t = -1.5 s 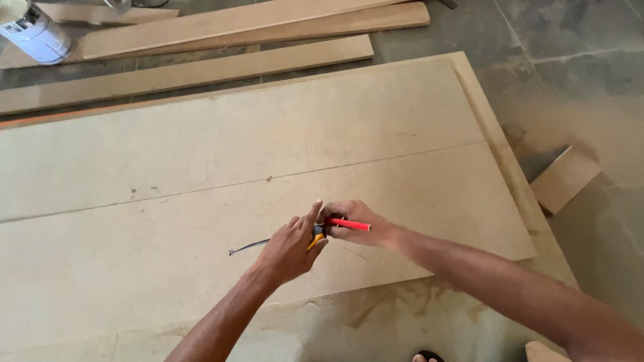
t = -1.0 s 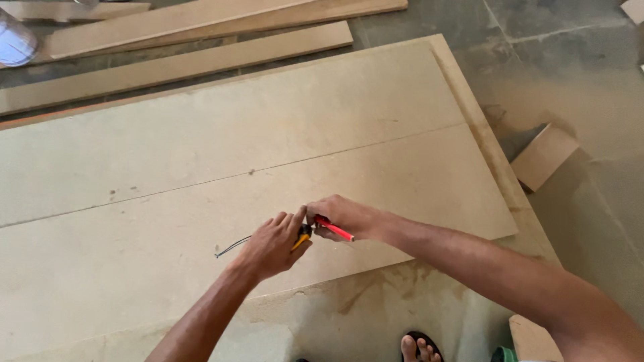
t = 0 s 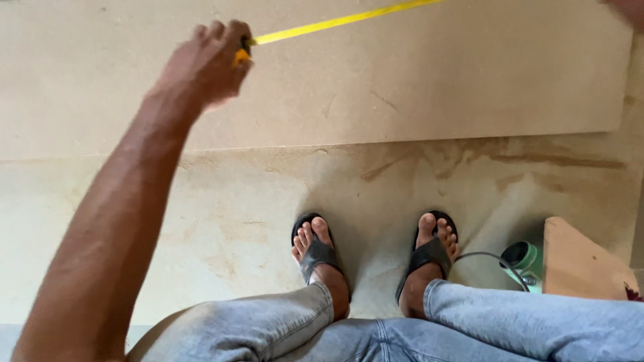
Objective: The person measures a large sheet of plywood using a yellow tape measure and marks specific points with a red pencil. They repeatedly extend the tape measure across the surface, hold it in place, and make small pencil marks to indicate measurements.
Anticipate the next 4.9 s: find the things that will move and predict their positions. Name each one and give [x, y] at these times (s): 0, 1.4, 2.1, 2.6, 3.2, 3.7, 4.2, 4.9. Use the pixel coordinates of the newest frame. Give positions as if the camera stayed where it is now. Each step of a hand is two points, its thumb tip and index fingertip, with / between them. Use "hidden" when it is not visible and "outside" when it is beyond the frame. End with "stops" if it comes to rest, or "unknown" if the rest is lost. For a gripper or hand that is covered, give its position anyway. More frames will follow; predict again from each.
yellow tape measure: [243, 51] [241, 145] [191, 139] [189, 143] [186, 147] [188, 144] [187, 150] [174, 133]
red pencil: hidden [562, 134] [502, 194] [411, 142] [394, 151] [421, 152] [418, 155] [419, 132]
left hand: [246, 62]/[241, 37] [245, 150]/[242, 131] [200, 140]/[203, 132] [201, 148]/[202, 140] [198, 155]/[199, 147] [200, 157]/[200, 146] [200, 162]/[201, 152] [179, 146]/[181, 146]
right hand: [514, 72]/[509, 62] [574, 118]/[576, 116] [486, 166]/[480, 160] [377, 129]/[367, 127] [366, 141]/[364, 140] [395, 142]/[393, 143] [389, 148]/[388, 150] [392, 121]/[389, 121]

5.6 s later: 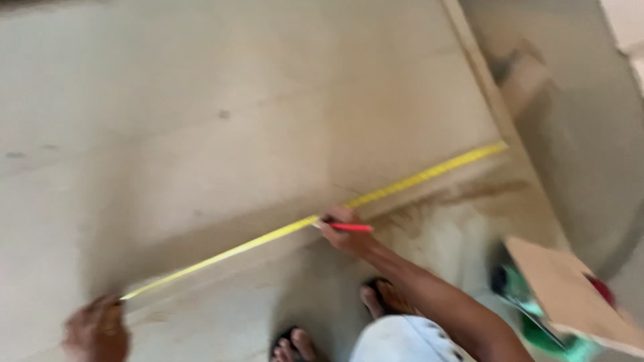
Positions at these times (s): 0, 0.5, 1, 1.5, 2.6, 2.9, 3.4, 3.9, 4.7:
yellow tape measure: [111, 303] [131, 293] [134, 302] [114, 291] [110, 289] [110, 288] [108, 288] [111, 290] [123, 274]
red pencil: [346, 226] [339, 238] [319, 252] [330, 234] [328, 208] [326, 211] [326, 208] [330, 211] [356, 190]
left hand: [116, 307]/[117, 301] [143, 290]/[141, 281] [146, 298]/[142, 288] [128, 295]/[131, 287] [131, 287]/[128, 278] [132, 286]/[130, 278] [128, 289]/[126, 281] [126, 293]/[127, 283] [132, 276]/[133, 270]
right hand: [320, 224]/[324, 222] [315, 240]/[316, 238] [299, 251]/[296, 243] [306, 230]/[301, 225] [307, 215]/[301, 212] [304, 218]/[299, 216] [305, 215]/[300, 213] [310, 216]/[307, 214] [335, 202]/[336, 203]

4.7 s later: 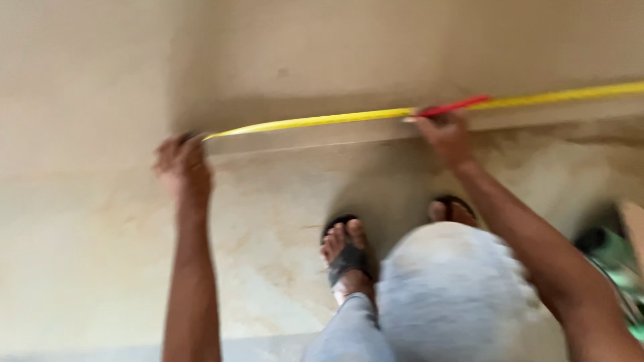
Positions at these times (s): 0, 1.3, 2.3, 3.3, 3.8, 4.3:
yellow tape measure: [191, 140] [204, 143] [201, 145] [194, 144] [203, 145] [203, 143]
red pencil: [450, 108] [460, 113] [459, 114] [453, 114] [417, 124] [418, 121]
left hand: [199, 144]/[200, 138] [216, 148]/[217, 143] [215, 149]/[215, 144] [206, 150]/[206, 146] [213, 150]/[211, 142] [213, 148]/[211, 144]
right hand: [419, 117]/[420, 118] [430, 123]/[426, 120] [428, 123]/[425, 119] [424, 120]/[419, 117] [402, 122]/[402, 109] [403, 117]/[404, 109]

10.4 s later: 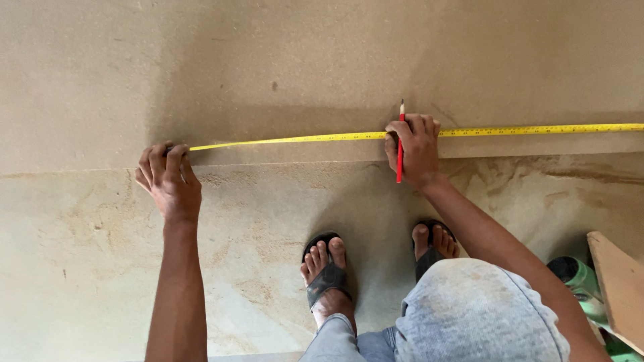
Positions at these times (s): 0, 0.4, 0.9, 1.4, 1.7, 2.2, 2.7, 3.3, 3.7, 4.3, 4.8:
yellow tape measure: [174, 151] [173, 151] [175, 142] [172, 151] [173, 150] [173, 147] [179, 147] [180, 148] [175, 148] [161, 152] [161, 155]
red pencil: [401, 144] [400, 144] [410, 134] [405, 134] [406, 133] [404, 139] [405, 139] [405, 137] [405, 136] [402, 136] [401, 132]
right hand: [388, 137]/[389, 127] [388, 137]/[389, 127] [398, 129]/[402, 126] [391, 127]/[394, 121] [392, 124]/[393, 120] [392, 131]/[393, 123] [392, 131]/[393, 123] [391, 129]/[393, 122] [391, 130]/[393, 123] [387, 130]/[390, 122] [387, 126]/[391, 123]

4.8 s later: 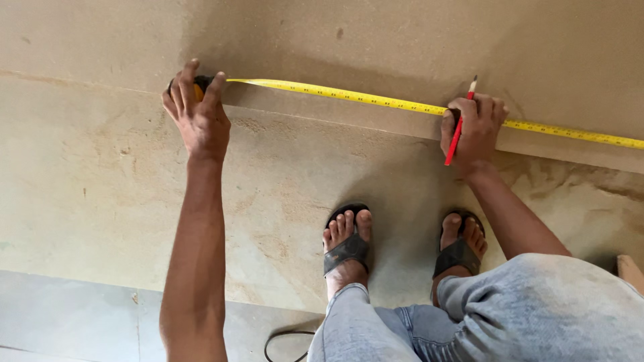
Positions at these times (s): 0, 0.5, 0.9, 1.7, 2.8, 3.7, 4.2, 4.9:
yellow tape measure: [202, 86] [207, 84] [188, 91] [178, 84] stops
red pencil: [460, 123] [479, 123] [473, 57] [322, 125] [323, 117] stops
left hand: [213, 88]/[224, 78] [216, 91]/[228, 82] [212, 94]/[222, 83] [205, 91]/[209, 73] [205, 84]/[209, 70] [207, 84]/[212, 70] [204, 87]/[213, 71] [207, 93]/[214, 75]
right hand: [447, 113]/[452, 111] [460, 115]/[461, 101] [426, 58]/[416, 27] [300, 108]/[300, 98] stops

